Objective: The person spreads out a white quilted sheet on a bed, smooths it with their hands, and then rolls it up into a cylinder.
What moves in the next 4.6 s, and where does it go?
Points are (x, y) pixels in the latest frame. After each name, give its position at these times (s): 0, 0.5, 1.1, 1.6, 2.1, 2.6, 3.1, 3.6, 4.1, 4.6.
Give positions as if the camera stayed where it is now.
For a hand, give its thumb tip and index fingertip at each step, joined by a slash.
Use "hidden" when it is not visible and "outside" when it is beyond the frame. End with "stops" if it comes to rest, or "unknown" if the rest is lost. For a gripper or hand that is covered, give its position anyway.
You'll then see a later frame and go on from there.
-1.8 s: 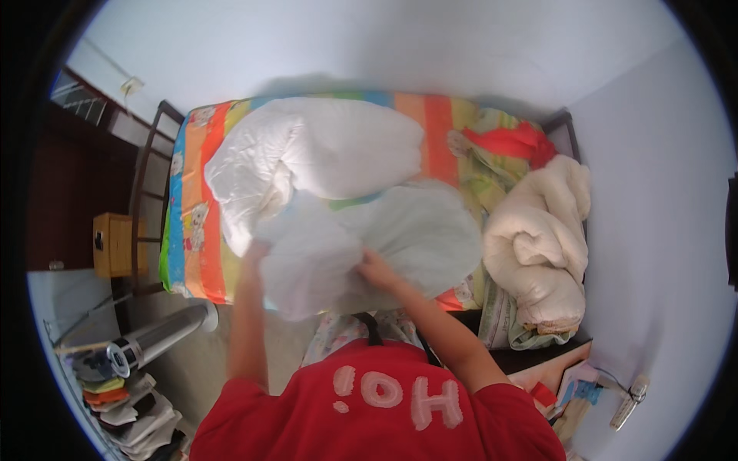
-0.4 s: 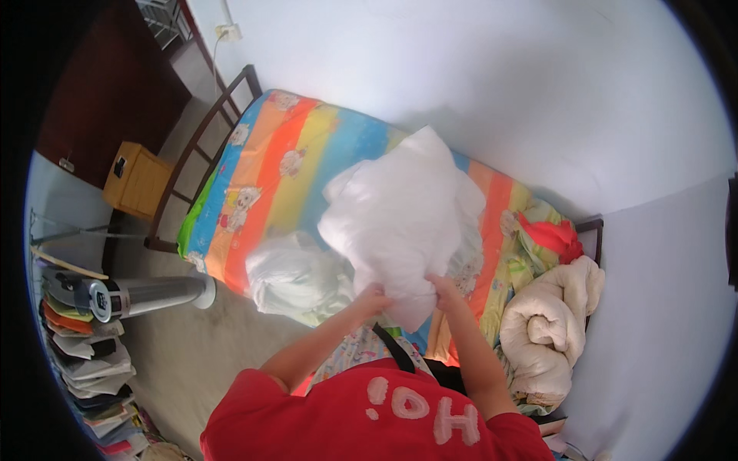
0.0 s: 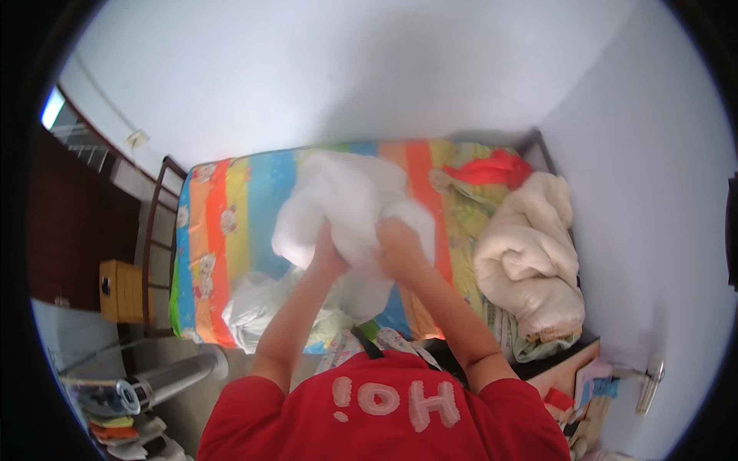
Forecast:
white puffy duvet: (349, 219) (592, 224) (567, 250) stops
white and pale green quilted sheet: (283, 309) (283, 309) (283, 309) (283, 309) (327, 283) (293, 270) (323, 227) (353, 276) (353, 262) (335, 266)
left hand: (334, 211)/(358, 207) (618, 264)/(621, 270) (339, 287)/(337, 285) (290, 332)/(281, 347) (289, 311)/(281, 299) (172, 267)/(177, 265) (171, 261)/(175, 258) (252, 258)/(243, 247) (364, 254)/(355, 244) (331, 265)/(328, 266)
right hand: (375, 248)/(380, 239) (622, 322)/(637, 315) (490, 289)/(503, 274) (368, 302)/(366, 297) (365, 314)/(367, 304) (344, 279)/(353, 281) (485, 193)/(483, 195) (506, 238)/(502, 234) (443, 216)/(434, 220) (368, 254)/(365, 237)

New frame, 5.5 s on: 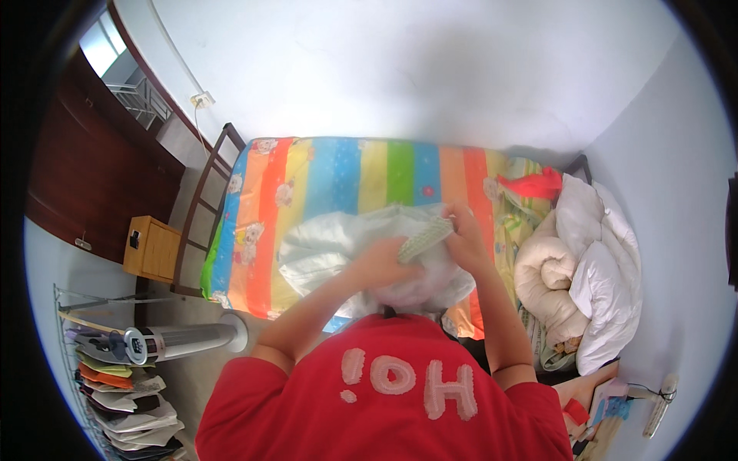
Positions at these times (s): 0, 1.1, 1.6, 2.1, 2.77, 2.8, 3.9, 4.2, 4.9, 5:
white and pale green quilted sheet: (375, 248) (386, 251) (388, 249) (384, 250) (386, 254) (385, 254) (373, 264) (367, 260) (354, 252) (353, 249)
left hand: (412, 266)/(413, 251) (390, 247)/(393, 241) (397, 255)/(401, 241) (396, 255)/(391, 243) (398, 272)/(397, 257) (396, 270)/(394, 258) (367, 329)/(369, 318) (357, 300)/(357, 291) (379, 276)/(370, 265) (387, 272)/(377, 259)
right hand: (440, 231)/(443, 222) (428, 256)/(424, 246) (416, 264)/(422, 254) (419, 260)/(418, 258) (419, 260)/(422, 245) (417, 262)/(420, 245) (383, 299)/(381, 297) (371, 308)/(371, 297) (389, 251)/(386, 241) (386, 261)/(383, 249)

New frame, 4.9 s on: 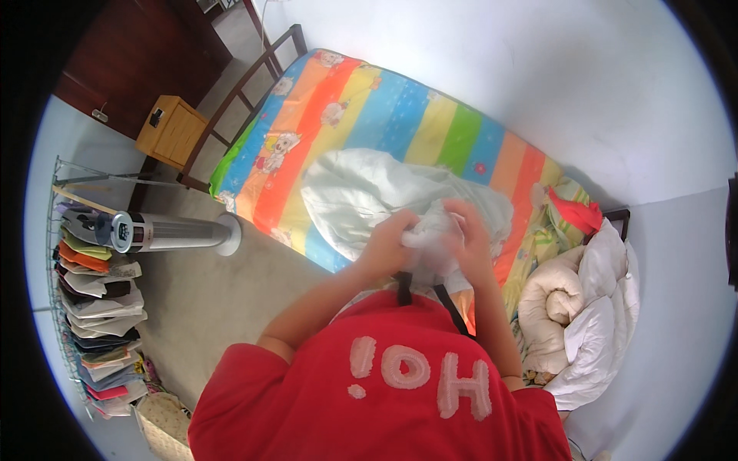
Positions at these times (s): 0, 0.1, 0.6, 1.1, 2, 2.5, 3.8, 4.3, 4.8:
white and pale green quilted sheet: (404, 207) (405, 205) (462, 224) (456, 219) (416, 217) (420, 216) (446, 224) (426, 168) (428, 189)
left hand: (419, 243)/(415, 228) (430, 242)/(425, 225) (411, 238)/(413, 224) (365, 194)/(374, 188) (386, 243)/(392, 233) (396, 236)/(401, 233) (416, 228)/(415, 223) (347, 87)/(353, 81) (408, 222)/(395, 214)
right hand: (445, 223)/(445, 212) (439, 234)/(441, 220) (633, 259)/(630, 250) (587, 260)/(589, 259) (439, 270)/(443, 262) (452, 290)/(455, 288) (562, 230)/(557, 218) (435, 211)/(444, 196) (414, 198)/(403, 207)

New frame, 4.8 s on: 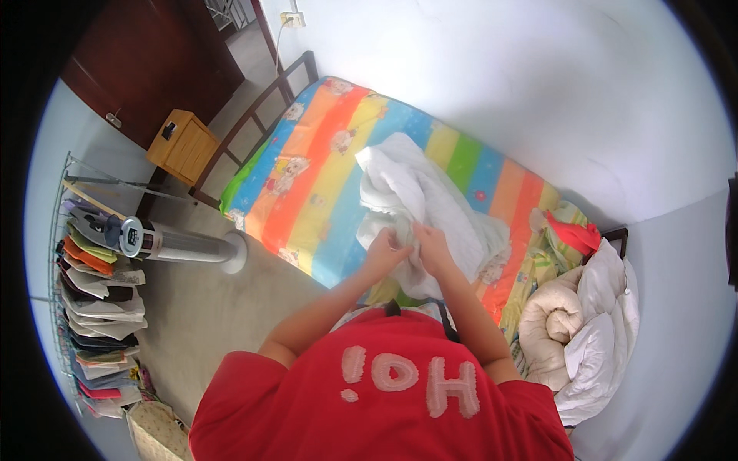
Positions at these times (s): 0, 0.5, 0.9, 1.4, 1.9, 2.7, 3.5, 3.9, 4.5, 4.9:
white and pale green quilted sheet: (429, 213) (425, 216) (428, 216) (428, 218) (428, 220) (423, 220) (422, 220) (420, 220) (427, 220) (399, 199)
left hand: (410, 244)/(398, 236) (379, 238)/(391, 228) (375, 250)/(370, 238) (396, 248)/(385, 252) (373, 228)/(380, 230) (370, 222)/(361, 220) (385, 227)/(384, 231) (381, 227)/(381, 232) (360, 241)/(363, 248) (258, 182)/(283, 152)
right hand: (416, 221)/(406, 229) (451, 226)/(438, 224) (432, 235)/(418, 228) (417, 274)/(410, 259) (454, 246)/(457, 238) (419, 249)/(423, 248) (407, 250)/(411, 250) (408, 245)/(399, 246) (385, 264)/(384, 241) (377, 264)/(406, 238)

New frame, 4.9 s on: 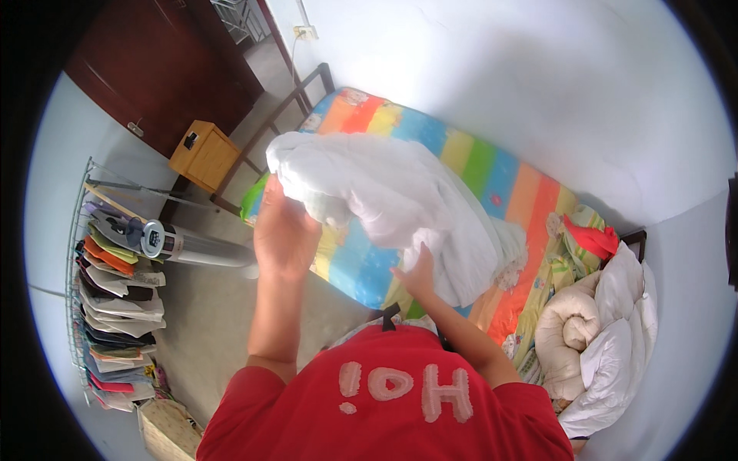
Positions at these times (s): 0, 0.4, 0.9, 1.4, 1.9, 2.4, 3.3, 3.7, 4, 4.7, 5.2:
white and pale green quilted sheet: (409, 202) (378, 196) (371, 138) (392, 195) (403, 185) (411, 245) (419, 249) (436, 233) (362, 66) (377, 189) (365, 175)
left hand: (268, 182)/(291, 154) (227, 175)/(239, 165) (219, 185)/(230, 175) (255, 174)/(273, 168) (252, 148)/(254, 138) (274, 207)/(278, 199) (260, 227)/(260, 217) (316, 192)/(318, 188) (229, 40)/(220, 32) (269, 203)/(259, 195) (363, 236)/(367, 229)
right hand: (393, 269)/(422, 243) (465, 223)/(459, 220) (429, 131)/(432, 100) (417, 240)/(419, 226) (523, 235)/(535, 225) (447, 329)/(459, 319) (486, 328)/(489, 323) (525, 265)/(534, 252) (623, 155)/(642, 156) (410, 273)/(411, 265) (392, 247)/(406, 234)

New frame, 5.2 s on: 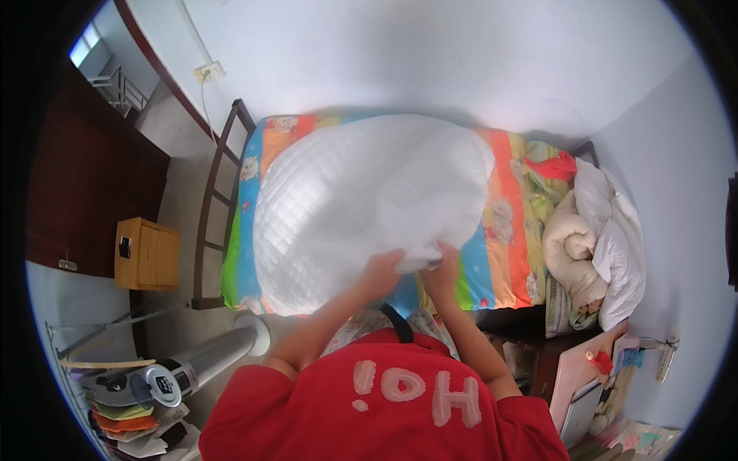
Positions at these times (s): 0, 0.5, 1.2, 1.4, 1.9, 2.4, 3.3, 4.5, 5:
white and pale green quilted sheet: (369, 205) (401, 198) (373, 212) (385, 210) (392, 204) (408, 213) (399, 212) (401, 211) (410, 214)
left hand: (404, 267)/(404, 258) (344, 271)/(348, 256) (310, 286)/(309, 283) (316, 293)/(314, 280) (327, 266)/(323, 241) (429, 239)/(428, 237) (421, 253)/(424, 253) (426, 261)/(418, 262) (443, 266)/(437, 269)
right hand: (426, 261)/(436, 244) (534, 171)/(547, 158) (411, 277)/(417, 273) (417, 263)/(431, 246) (436, 226)/(431, 232) (451, 245)/(445, 240) (465, 213)/(459, 226) (456, 232)/(450, 237) (466, 231)/(464, 235)

